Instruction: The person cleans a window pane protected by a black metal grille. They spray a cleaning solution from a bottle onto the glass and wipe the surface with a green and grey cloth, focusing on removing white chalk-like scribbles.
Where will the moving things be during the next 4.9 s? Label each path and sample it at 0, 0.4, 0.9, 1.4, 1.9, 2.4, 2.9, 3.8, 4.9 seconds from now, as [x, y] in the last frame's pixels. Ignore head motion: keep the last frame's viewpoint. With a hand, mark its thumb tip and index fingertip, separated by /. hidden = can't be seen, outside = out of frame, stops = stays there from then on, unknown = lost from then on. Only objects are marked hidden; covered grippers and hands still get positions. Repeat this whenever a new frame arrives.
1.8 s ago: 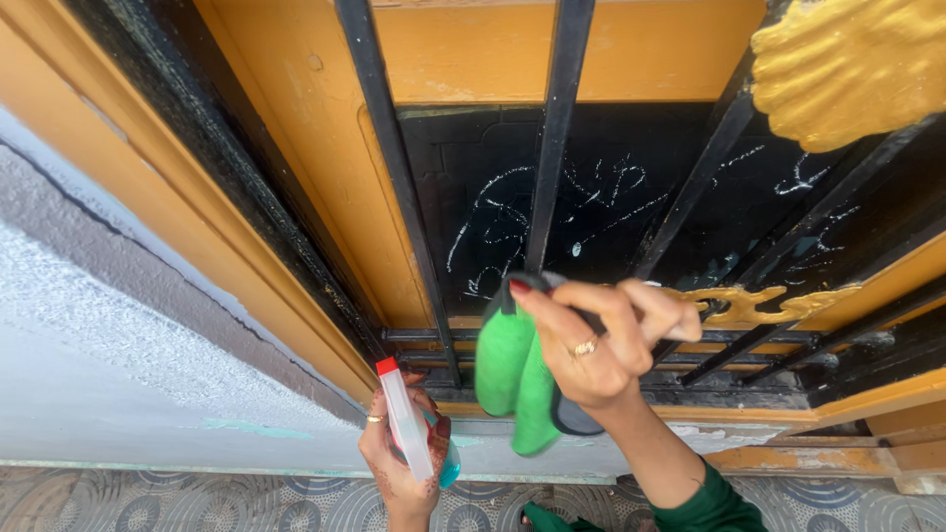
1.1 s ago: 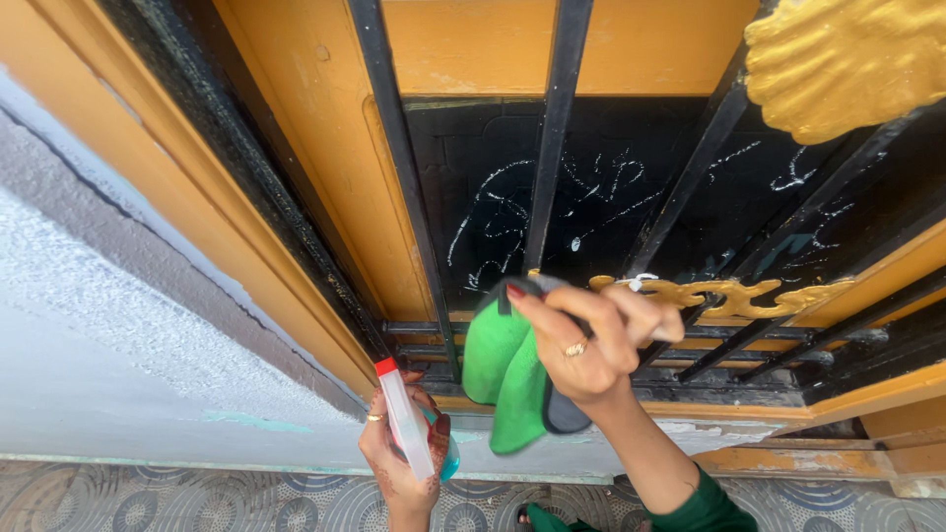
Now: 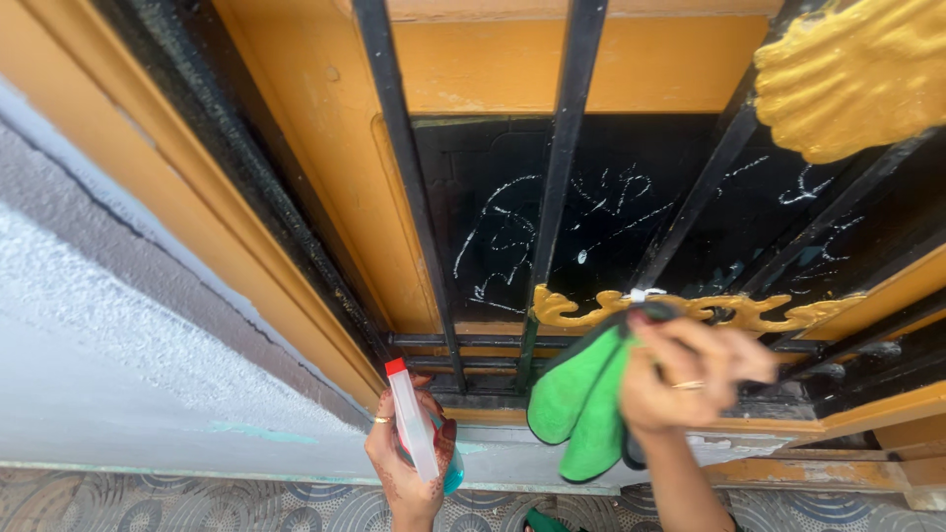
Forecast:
green and grey cloth: [594, 392] [581, 401] [577, 389] [573, 411] [578, 430] [566, 419] [563, 436] [560, 434] [647, 391]
right hand: [642, 324]/[640, 332] [590, 339]/[593, 348] [627, 314]/[617, 319] [611, 343]/[609, 346] [589, 373]/[584, 376] [588, 363]/[589, 366] [573, 390]/[576, 395] [570, 401]/[572, 393] [693, 338]/[693, 349]

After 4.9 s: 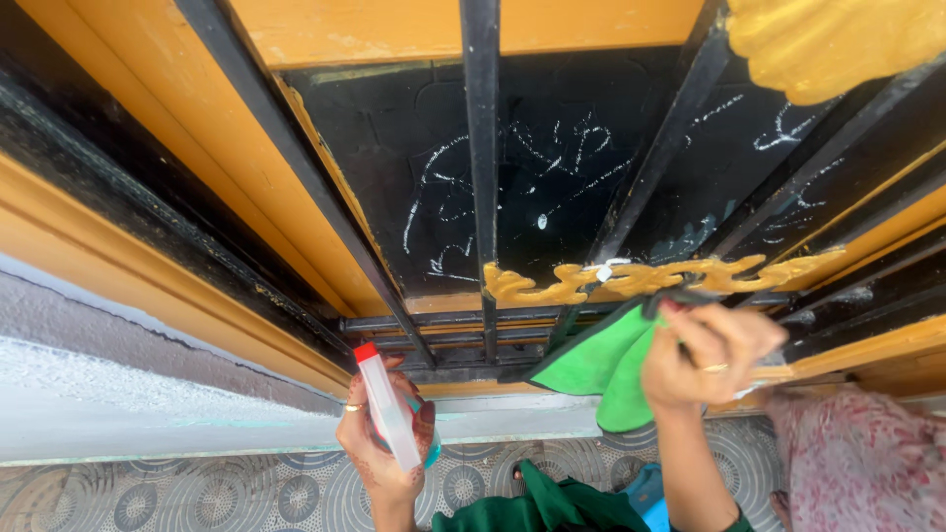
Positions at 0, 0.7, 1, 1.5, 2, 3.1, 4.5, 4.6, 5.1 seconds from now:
green and grey cloth: [621, 361] [587, 391] [586, 363] [579, 399] [581, 398] [584, 399] [650, 367] [639, 377] [625, 392]
right hand: [667, 301]/[667, 314] [615, 342]/[614, 340] [649, 292]/[652, 302] [601, 356]/[602, 350] [604, 355]/[605, 346] [606, 364]/[607, 354] [730, 300]/[736, 305] [699, 314]/[704, 319] [672, 338]/[674, 342]

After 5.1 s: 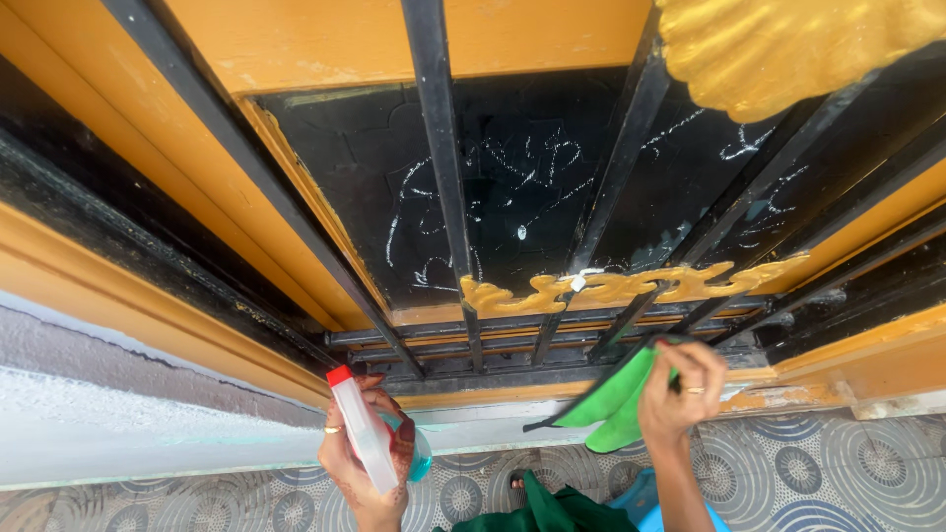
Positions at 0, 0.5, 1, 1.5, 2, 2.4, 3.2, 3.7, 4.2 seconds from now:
green and grey cloth: [616, 398] [631, 375] [614, 403] [646, 368] [621, 401] [690, 376] [665, 398] [732, 332] [662, 387]
right hand: [661, 343]/[663, 347] [701, 312]/[702, 318] [649, 357]/[654, 356] [721, 300]/[724, 306] [652, 358]/[659, 354] [813, 319]/[832, 332] [715, 353]/[719, 347] [844, 257]/[860, 263] [725, 340]/[727, 336]

